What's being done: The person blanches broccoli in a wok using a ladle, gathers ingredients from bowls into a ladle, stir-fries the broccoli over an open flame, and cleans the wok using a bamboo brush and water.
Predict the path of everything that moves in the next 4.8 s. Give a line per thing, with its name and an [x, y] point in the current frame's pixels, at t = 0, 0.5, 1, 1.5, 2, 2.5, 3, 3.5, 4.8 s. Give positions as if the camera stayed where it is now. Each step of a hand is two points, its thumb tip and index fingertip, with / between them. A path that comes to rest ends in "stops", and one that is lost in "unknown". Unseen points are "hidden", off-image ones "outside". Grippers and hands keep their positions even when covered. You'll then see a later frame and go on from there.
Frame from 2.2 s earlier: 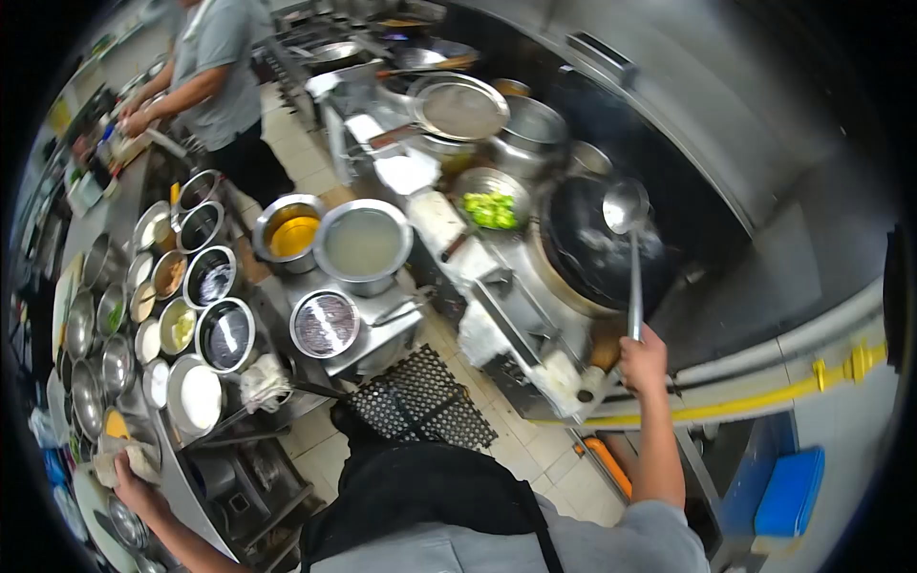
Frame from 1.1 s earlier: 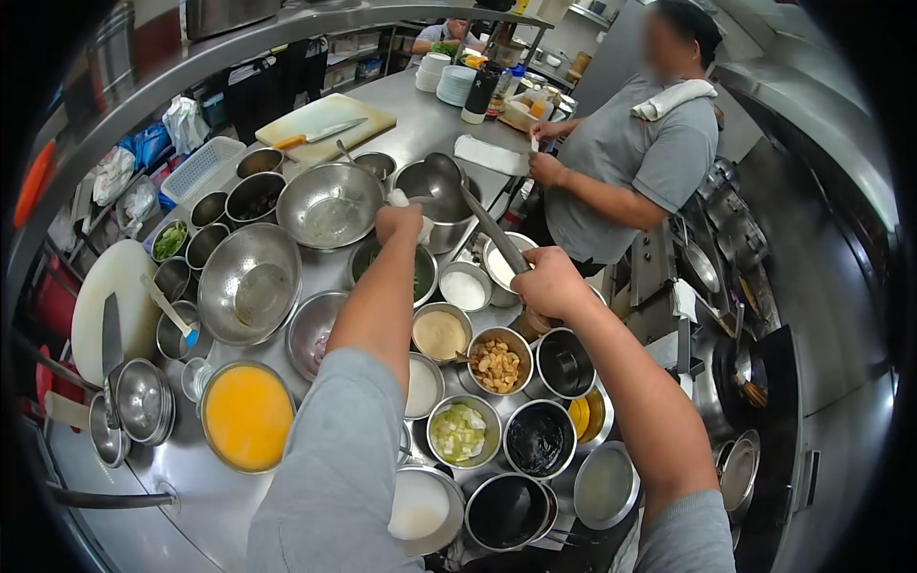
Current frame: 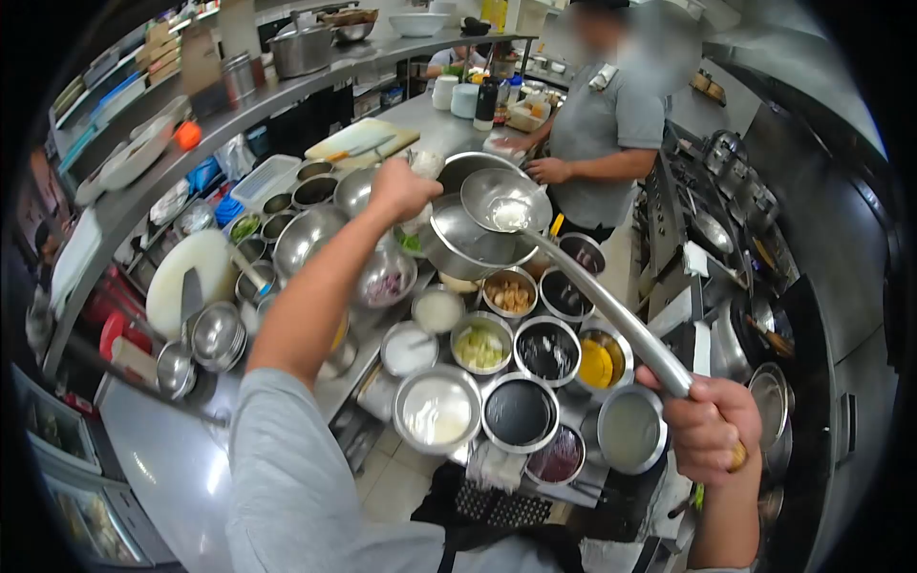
long steel ladle with wooden grip: [566, 264] outside outside outside [508, 498] [523, 499] [755, 548] [791, 490] [756, 526]
folded white cloth: [424, 172] [260, 465] [220, 508] [320, 561] [378, 461] [426, 426] [388, 446] [623, 477] [547, 511]
deep straight-sided steel pot: [479, 218] [362, 471] [231, 467] [215, 462] stops
wide-rimmed steel bowl with white contents: [437, 410] [437, 410] [437, 410] [437, 410] [437, 410] [462, 397] [426, 399] [652, 455] [599, 510]
left hand: [435, 189]/[412, 186] [282, 479]/[273, 463] [216, 488]/[219, 484] [336, 555]/[324, 549] [394, 455]/[381, 450] [410, 430]/[406, 431] [393, 429]/[394, 427] [643, 477]/[633, 466] [567, 518]/[562, 503]

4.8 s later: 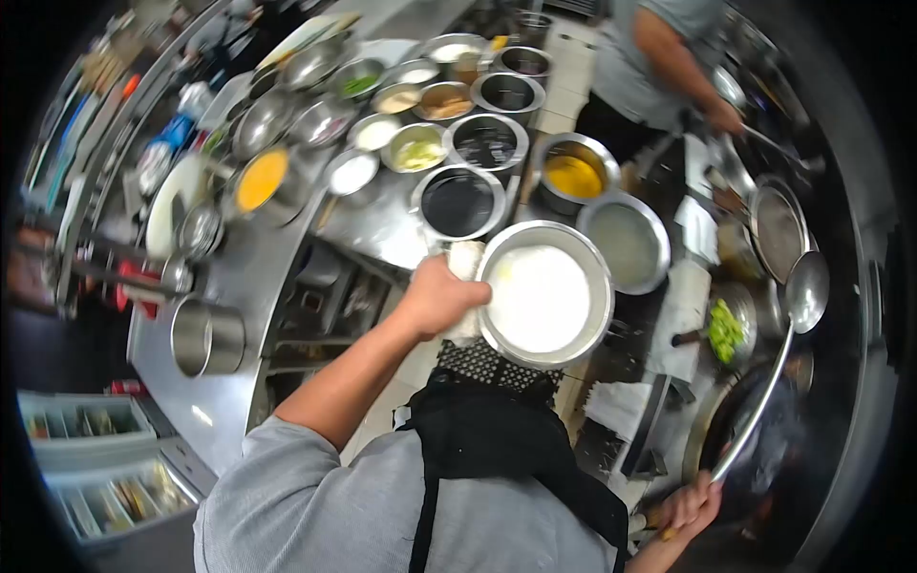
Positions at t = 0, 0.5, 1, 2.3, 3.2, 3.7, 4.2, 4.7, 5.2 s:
long steel ladle with wooden grip: [779, 367] [419, 254] [376, 260] [366, 271] [363, 271] [387, 253] [432, 248] [567, 343] [742, 497]
folded white cloth: [463, 284] [304, 251] [341, 246] [330, 228] [327, 229] [339, 250] [331, 251] [346, 274] [561, 404]
wide-rimmed steel bowl with white contents: [543, 294] [348, 226] [373, 219] [371, 215] [368, 217] [375, 217] [362, 215] [385, 216] [385, 216]
left hand: [487, 292]/[486, 278] [314, 247]/[316, 245] [345, 240]/[345, 247] [335, 224]/[325, 223] [337, 227]/[335, 227] [349, 241]/[343, 234] [340, 241]/[328, 235] [356, 260]/[357, 268] [582, 395]/[577, 398]
right hand: [718, 475]/[717, 459] [423, 435]/[450, 384] [392, 383]/[404, 337] [384, 401]/[399, 348] [372, 395]/[397, 347] [391, 395]/[424, 345] [429, 427]/[470, 368] [521, 532]/[555, 476] [707, 532]/[720, 520]

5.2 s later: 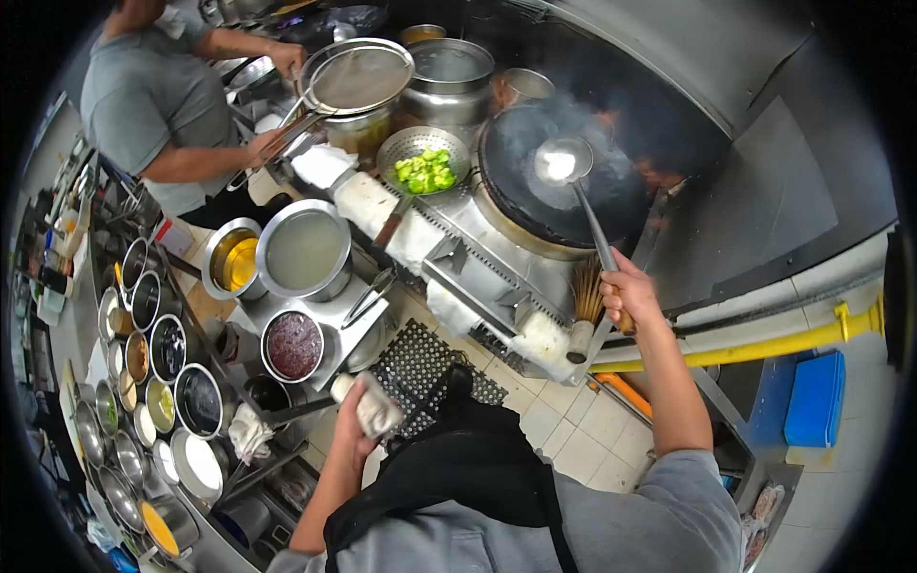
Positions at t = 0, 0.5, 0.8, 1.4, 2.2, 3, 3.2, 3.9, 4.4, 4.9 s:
long steel ladle with wooden grip: [589, 215] [606, 202] [590, 228] [516, 284] [543, 296] [560, 282] [577, 256] [546, 294] [605, 215] [611, 235]
folded white cloth: [370, 405] [555, 260] [534, 329] [404, 283] [305, 276] [353, 264] [350, 222] [440, 317] [535, 245] [547, 244]
large black wok: [562, 172] [562, 178] [543, 210] [511, 228] [522, 232] [522, 232] [522, 232] [522, 232] [574, 173] [573, 177]
perforated steel skimmer with wooden handle: [423, 166] [423, 166] [423, 166] [423, 166] [374, 182] [427, 100] [410, 149] [422, 160] stops
broccoli florets: [424, 170] [424, 170] [424, 170] [424, 170] [380, 193] [513, 230] [513, 230] [508, 218] [567, 167] [548, 175]
left hand: [365, 385]/[376, 385] [551, 271]/[549, 249] [524, 325]/[524, 313] [412, 281]/[411, 268] [316, 252]/[336, 265] [365, 255]/[368, 253] [362, 216]/[367, 223] [443, 281]/[463, 301] [540, 228]/[555, 238] [552, 222]/[564, 229]
right hand: [609, 274]/[608, 249] [611, 268]/[619, 242] [598, 315]/[606, 280] [501, 391]/[531, 359] [529, 374]/[554, 336] [553, 389]/[575, 346] [553, 377]/[584, 346] [525, 436]/[555, 405] [622, 301]/[631, 275] [648, 322]/[651, 294]

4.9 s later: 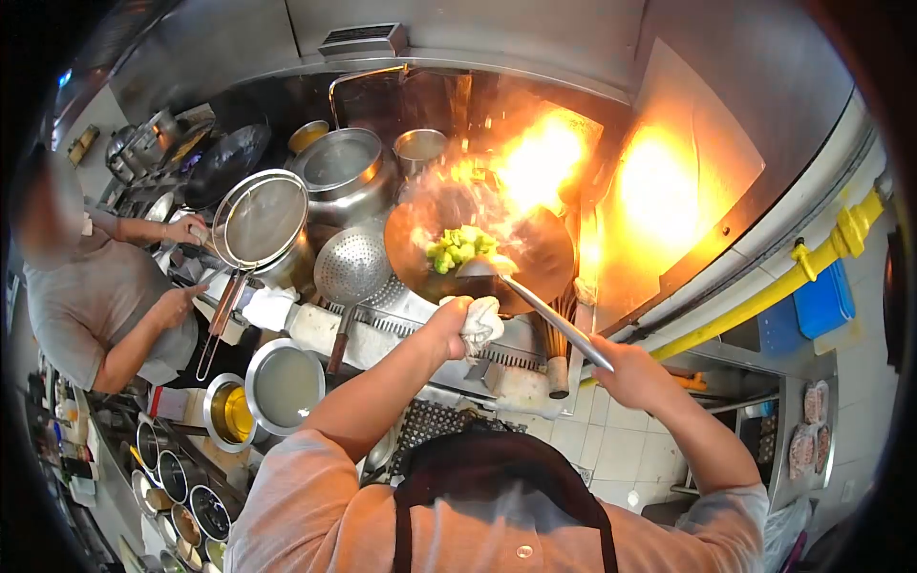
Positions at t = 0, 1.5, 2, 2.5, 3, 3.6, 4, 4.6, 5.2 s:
long steel ladle with wooden grip: [530, 298] [543, 255] [525, 275] [504, 295] [495, 352] [517, 289] [537, 288] [509, 268] [511, 314]
folded white cloth: [480, 324] [479, 367] [473, 349] [439, 436] [438, 435] [482, 334] [488, 340] [462, 368] [464, 344]
large black wok: [480, 246] [478, 266] [484, 246] [455, 319] [442, 339] [480, 263] [482, 260] [478, 268] [479, 244]
broccoli florets: [461, 248] [463, 212] [476, 232] [446, 306] [432, 330] [467, 239] [466, 230] [478, 233] [467, 269]
left hand: [477, 301]/[490, 304] [470, 333]/[487, 332] [468, 337]/[468, 340] [438, 416]/[447, 414] [437, 406]/[450, 416] [479, 310]/[492, 315] [485, 318]/[495, 322] [460, 337]/[475, 339] [465, 327]/[477, 331]
right hand: [595, 364]/[590, 333] [589, 325]/[590, 316] [569, 302]/[579, 320] [582, 404]/[581, 362] [546, 473]/[558, 434] [592, 355]/[583, 321] [589, 309]/[582, 321] [538, 310]/[548, 317] [548, 338]/[560, 347]

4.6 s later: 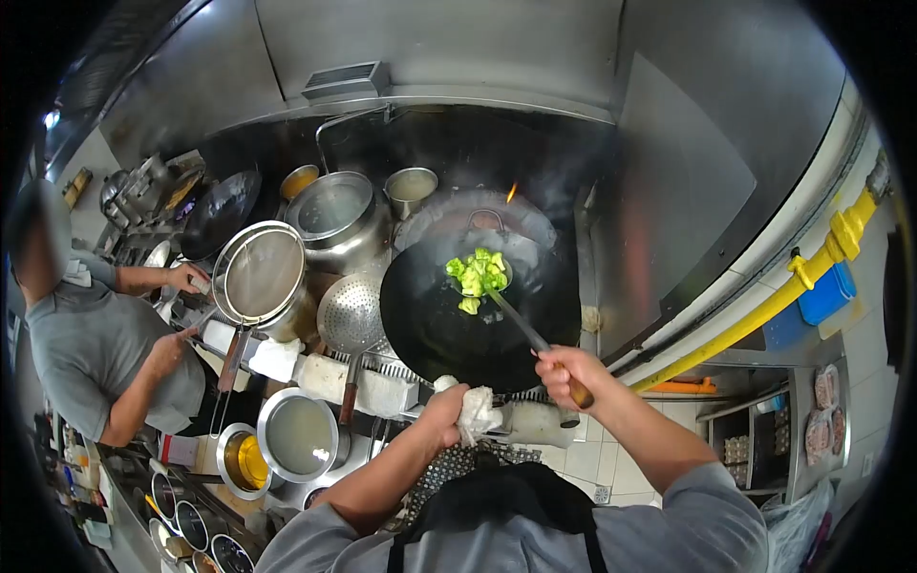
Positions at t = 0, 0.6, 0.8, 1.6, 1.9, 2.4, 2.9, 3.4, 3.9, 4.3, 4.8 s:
long steel ladle with wooden grip: [512, 315] [518, 362] [510, 343] [357, 499] outside hidden hidden outside [515, 379] [479, 422] hidden
folded white cloth: [473, 411] [472, 387] [467, 443] [419, 535] outside outside outside outside [431, 571] outside outside
large black wok: [480, 312] [479, 286] [480, 323] [470, 340] stops
broccoli florets: [477, 276] [470, 318] [473, 288] [267, 500] outside hidden outside stops
left hand: [469, 382]/[483, 383] [472, 370]/[485, 373] [467, 419]/[478, 418] [423, 529]/[425, 522] outside outside outside outside [427, 563]/[430, 559] outside outside
right hand: [543, 354]/[553, 360] [555, 381]/[567, 389] [534, 379]/[536, 387] outside/[502, 536] outside unknown

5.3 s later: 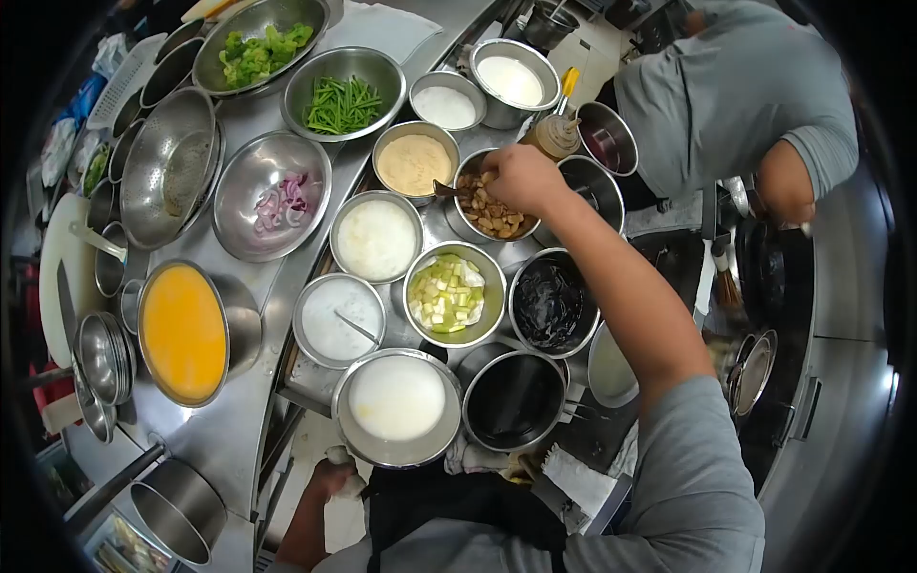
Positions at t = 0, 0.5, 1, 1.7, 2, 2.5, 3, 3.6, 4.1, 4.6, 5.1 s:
long steel ladle with wooden grip: hidden hidden [653, 556] [723, 532] [762, 447] [760, 482] [709, 539] [751, 441] [740, 524] [693, 552] [710, 531]
folded white cloth: [345, 470] [349, 484] [487, 526] [646, 531] [659, 521] [657, 515] [656, 522] [665, 466] [682, 463] [679, 554] [692, 536]
large black wok: [661, 521] [661, 521] [661, 521] [684, 515] [691, 499] [686, 504] stops
left hand: [352, 471]/[349, 471] [367, 487]/[359, 484] [495, 544]/[489, 521] [654, 531]/[647, 529] [668, 518]/[657, 516] [667, 514]/[655, 511] [666, 519]/[658, 520] [681, 462]/[672, 450] [696, 459]/[687, 454] [692, 545]/[682, 560] [701, 527]/[696, 541]
right hand: [496, 187]/[495, 177] [584, 213]/[580, 182] outside [680, 557]/[675, 558] [739, 462]/[736, 466] [746, 502]/[745, 496] [685, 556]/[683, 559] [743, 447]/[742, 449] [723, 544]/[722, 537] [644, 569]/[631, 569] [604, 554]/[606, 566]

